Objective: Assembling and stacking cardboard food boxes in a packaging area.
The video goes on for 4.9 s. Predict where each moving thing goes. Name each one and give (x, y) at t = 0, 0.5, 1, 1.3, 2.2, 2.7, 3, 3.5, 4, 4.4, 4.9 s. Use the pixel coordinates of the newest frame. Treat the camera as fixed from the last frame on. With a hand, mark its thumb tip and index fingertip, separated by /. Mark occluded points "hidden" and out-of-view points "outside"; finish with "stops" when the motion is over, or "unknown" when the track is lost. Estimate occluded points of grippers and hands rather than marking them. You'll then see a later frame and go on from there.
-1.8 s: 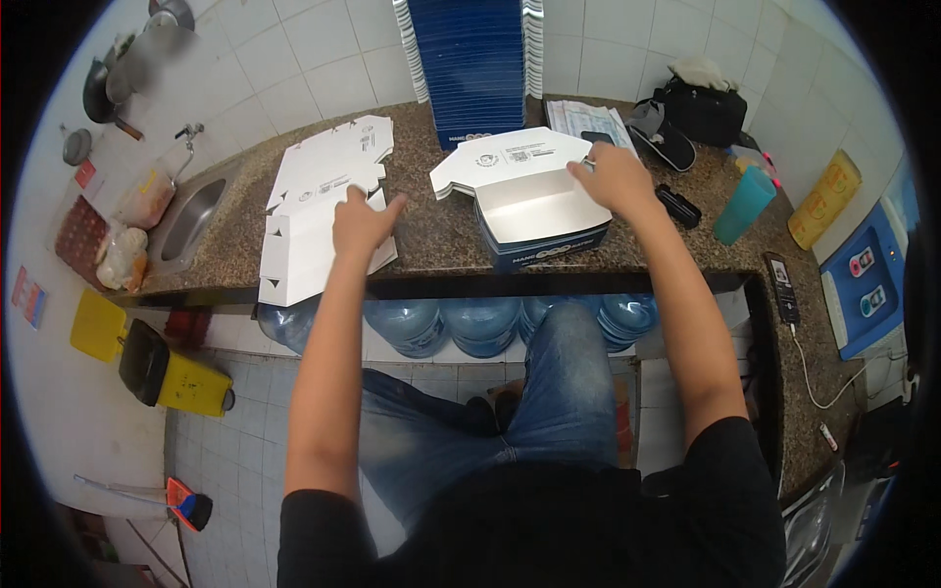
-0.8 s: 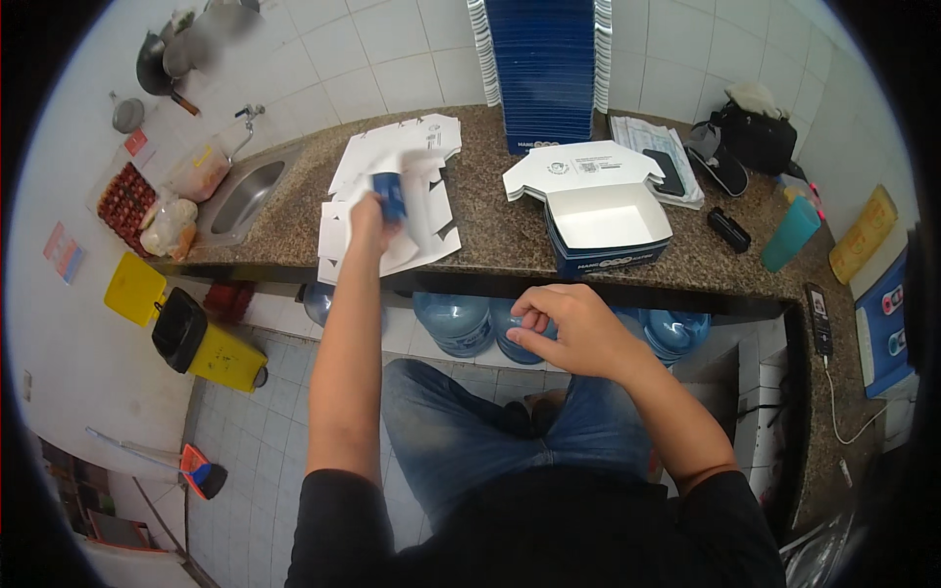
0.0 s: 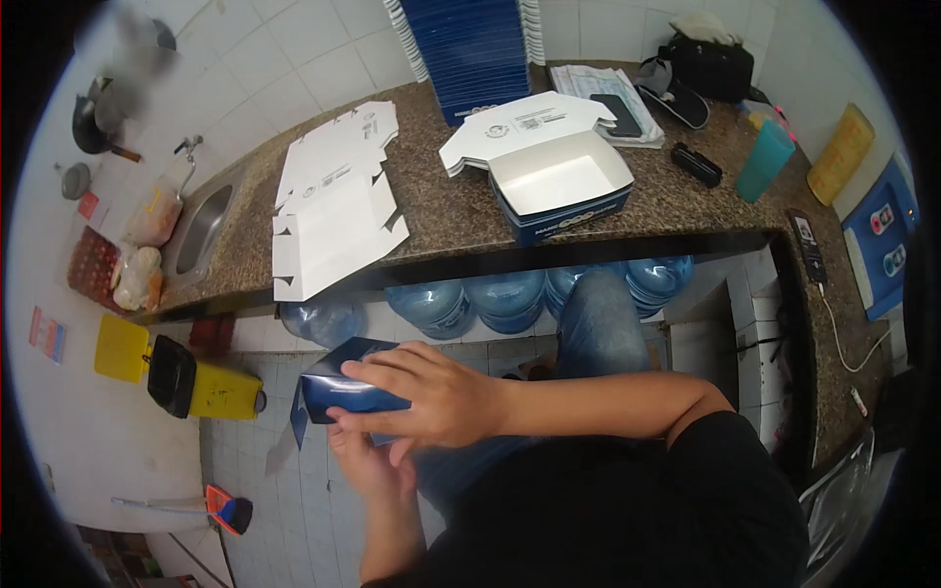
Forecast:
blue and white cardboard food box: (350, 385) (398, 364) (461, 398) (462, 410) (406, 387) (442, 362) (453, 363) (457, 370) (466, 403) (427, 368) (544, 103)
left hand: (332, 412)/(341, 388) (398, 385)/(400, 369) (432, 418)/(410, 389) (435, 405)/(398, 377) (417, 386)/(406, 373) (456, 399)/(461, 397) (448, 395)/(425, 354) (463, 385)/(401, 349) (490, 447)/(431, 390) (482, 468)/(396, 433) (500, 195)/(475, 170)
right hand: (394, 459)/(344, 418) (425, 398)/(401, 353) (467, 412)/(445, 389) (482, 434)/(458, 392) (446, 407)/(456, 388) (461, 396)/(446, 347) (478, 361)/(483, 334) (466, 353)/(473, 367) (452, 367)/(448, 356) (479, 324)/(492, 284) (587, 138)/(599, 112)

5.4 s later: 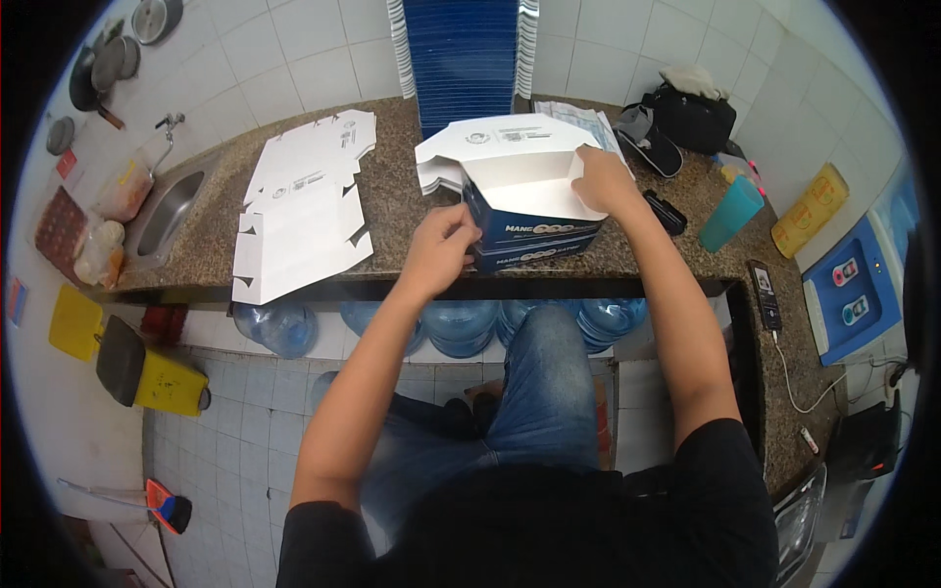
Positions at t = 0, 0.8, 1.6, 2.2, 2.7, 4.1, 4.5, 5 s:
blue and white cardboard food box: (300, 223) (300, 223) (293, 223) (333, 305) (321, 395) (366, 362) (336, 383) (357, 385)
left hand: (479, 225)/(472, 229) (480, 232)/(467, 193) (398, 180)/(361, 175) (293, 287)/(313, 279) (342, 390)/(352, 363) (349, 391)/(330, 370) (367, 391)/(369, 376) (390, 402)/(398, 399)
right hand: (577, 184)/(580, 155) (581, 179)/(577, 167) (551, 190)/(572, 180) (388, 418)/(342, 360) (364, 398)/(339, 351) (477, 309)/(470, 297) (387, 436)/(384, 405) (401, 415)/(393, 376)

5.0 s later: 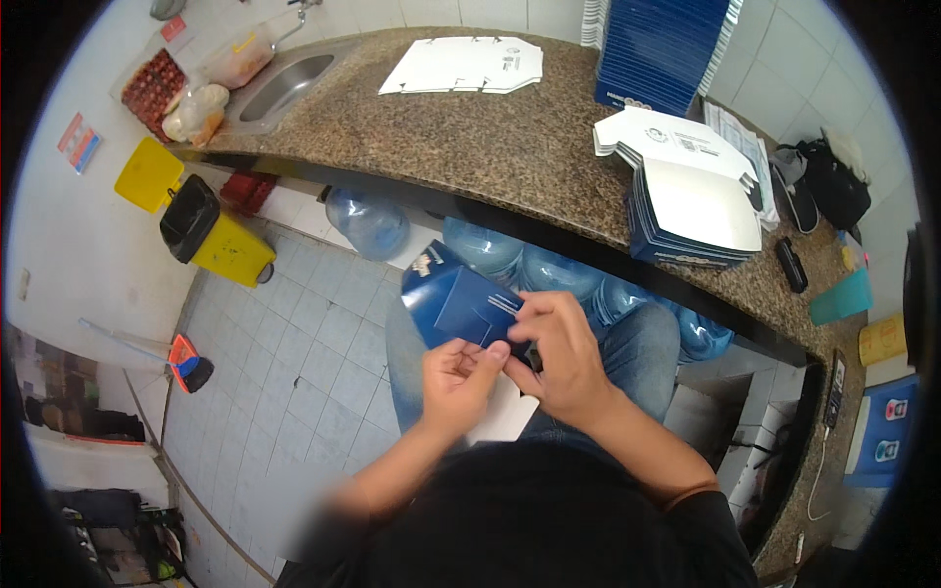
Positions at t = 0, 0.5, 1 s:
blue and white cardboard food box: (468, 316) (490, 339) (519, 323)
left hand: (492, 344)/(500, 344) (508, 361)/(502, 296) (554, 389)/(516, 322)
right hand: (502, 364)/(515, 321) (541, 361)/(551, 338) (547, 334)/(525, 335)

